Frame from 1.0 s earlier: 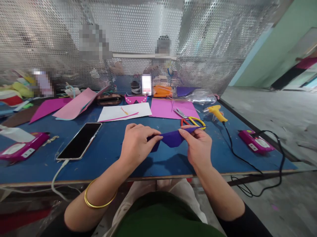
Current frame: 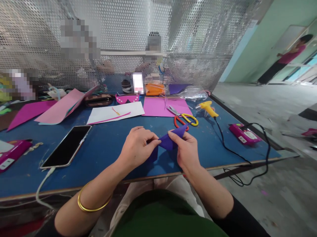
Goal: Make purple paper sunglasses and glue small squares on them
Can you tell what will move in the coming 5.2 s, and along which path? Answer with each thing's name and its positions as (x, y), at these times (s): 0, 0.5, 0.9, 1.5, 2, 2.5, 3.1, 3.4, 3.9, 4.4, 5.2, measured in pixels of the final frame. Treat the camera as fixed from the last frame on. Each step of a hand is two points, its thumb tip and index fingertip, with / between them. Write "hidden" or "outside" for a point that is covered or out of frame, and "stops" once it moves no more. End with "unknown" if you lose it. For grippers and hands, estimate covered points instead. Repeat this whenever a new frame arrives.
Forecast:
purple folded paper sunglasses: (161, 142) (158, 155) (160, 156) (163, 155) (162, 156) (150, 158) (151, 157) (153, 156) (156, 155) (161, 155) (155, 152)
left hand: (160, 141)/(158, 146) (158, 152)/(156, 154) (155, 154)/(158, 152) (159, 165)/(162, 152) (161, 167)/(162, 154) (132, 169)/(131, 155) (132, 169)/(133, 155) (142, 171)/(140, 155) (163, 180)/(153, 155) (165, 179)/(159, 154) (135, 152)/(135, 147)
right hand: (169, 132)/(171, 131) (179, 145)/(185, 140) (179, 148)/(182, 147) (170, 161)/(171, 149) (166, 169)/(166, 149) (160, 171)/(161, 151) (160, 170)/(161, 152) (158, 171)/(160, 152) (158, 173)/(159, 153) (184, 159)/(181, 149) (177, 148)/(174, 142)

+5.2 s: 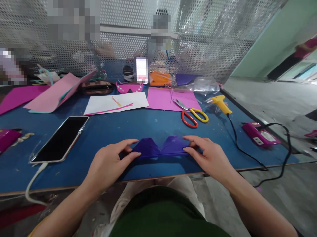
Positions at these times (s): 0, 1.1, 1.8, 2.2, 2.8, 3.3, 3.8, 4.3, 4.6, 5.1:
purple folded paper sunglasses: (161, 150) (161, 150) (160, 150) (160, 151) (161, 151) (161, 150) (160, 151) (144, 153) stops
left hand: (138, 149)/(138, 143) (165, 179)/(161, 156) (159, 182)/(161, 160) (157, 179)/(150, 156) (133, 179)/(130, 157) (155, 177)/(153, 157) (167, 181)/(161, 156) (168, 182)/(162, 160) (166, 181)/(163, 159) (165, 180)/(163, 161)
right hand: (185, 147)/(182, 140) (179, 169)/(177, 157) (157, 183)/(158, 157) (156, 181)/(154, 160) (153, 181)/(153, 158) (161, 184)/(162, 159) (182, 167)/(178, 156) (142, 141)/(135, 134) (143, 137)/(137, 127) (143, 135)/(137, 124)

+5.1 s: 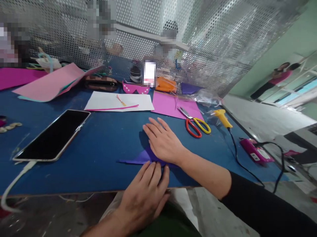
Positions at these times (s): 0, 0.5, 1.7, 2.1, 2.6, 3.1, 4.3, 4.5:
purple folded paper sunglasses: (150, 157) (164, 158) (160, 157) (166, 157) stops
left hand: (169, 191)/(168, 169) (166, 199)/(169, 168) (160, 189)/(168, 169) (160, 188)/(169, 167) (162, 184)/(171, 166) (162, 184)/(171, 166) (133, 186)/(134, 162) (143, 194)/(144, 167)
right hand: (149, 140)/(143, 128) (161, 136)/(165, 124) (160, 183)/(168, 154) (172, 194)/(174, 163) (173, 191)/(177, 166) (192, 182)/(188, 165) (155, 183)/(155, 164) (152, 184)/(153, 163)

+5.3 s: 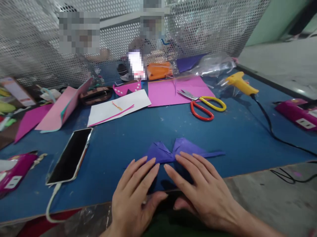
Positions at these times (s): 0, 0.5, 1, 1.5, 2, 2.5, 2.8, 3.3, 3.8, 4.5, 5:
left hand: (161, 188)/(158, 166) (159, 194)/(155, 194) (156, 214)/(147, 216) (152, 207)/(148, 204) (155, 205)/(151, 205) (155, 205)/(152, 207) (156, 202)/(151, 208) (155, 206)/(153, 206) (154, 203)/(149, 204) (154, 201)/(150, 206) (135, 154)/(135, 163)
right hand: (173, 204)/(165, 169) (167, 236)/(153, 196) outside/(149, 211) (162, 225)/(147, 202) (163, 230)/(150, 201) (164, 224)/(148, 202) (165, 224)/(151, 200) (166, 220)/(150, 201) (167, 209)/(150, 199) (167, 206)/(151, 197) (168, 181)/(149, 173)

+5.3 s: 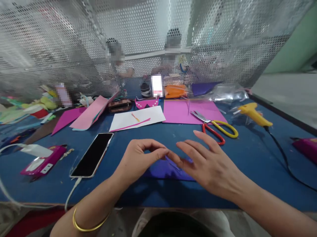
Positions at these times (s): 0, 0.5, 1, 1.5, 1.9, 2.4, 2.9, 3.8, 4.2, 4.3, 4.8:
left hand: (167, 148)/(169, 153) (165, 143)/(169, 152) (164, 146)/(169, 152) (166, 151)/(165, 154) (165, 149)/(165, 152) (154, 135)/(156, 143) (164, 147)/(166, 155) (164, 151)/(170, 154) (165, 148)/(164, 158) (159, 143)/(160, 153) (157, 158)/(168, 151)
right hand: (181, 160)/(169, 152) (184, 155)/(168, 149) (182, 158)/(166, 151) (178, 176)/(164, 157) (178, 178)/(164, 155) (178, 161)/(165, 149) (183, 158)/(165, 150) (184, 158)/(166, 150) (181, 162)/(164, 154) (182, 159)/(166, 148) (192, 150)/(185, 128)

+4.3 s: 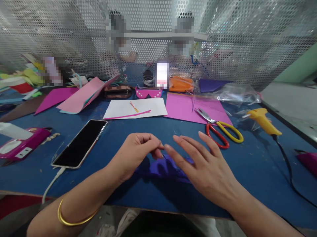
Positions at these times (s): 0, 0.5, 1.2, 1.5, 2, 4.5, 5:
purple folded paper sunglasses: (169, 170) (169, 170) (181, 170) (183, 171) (183, 170) (172, 114) (167, 115)
left hand: (160, 140)/(160, 151) (155, 157)/(168, 150) (181, 216)/(178, 181) (185, 216)/(181, 179) (185, 210)/(184, 177) (182, 118)/(181, 129) unknown
right hand: (183, 160)/(167, 147) (196, 152)/(194, 127) (182, 209)/(183, 177) (189, 212)/(193, 180) (210, 215)/(217, 182) (179, 124)/(176, 123) (176, 133)/(173, 131)

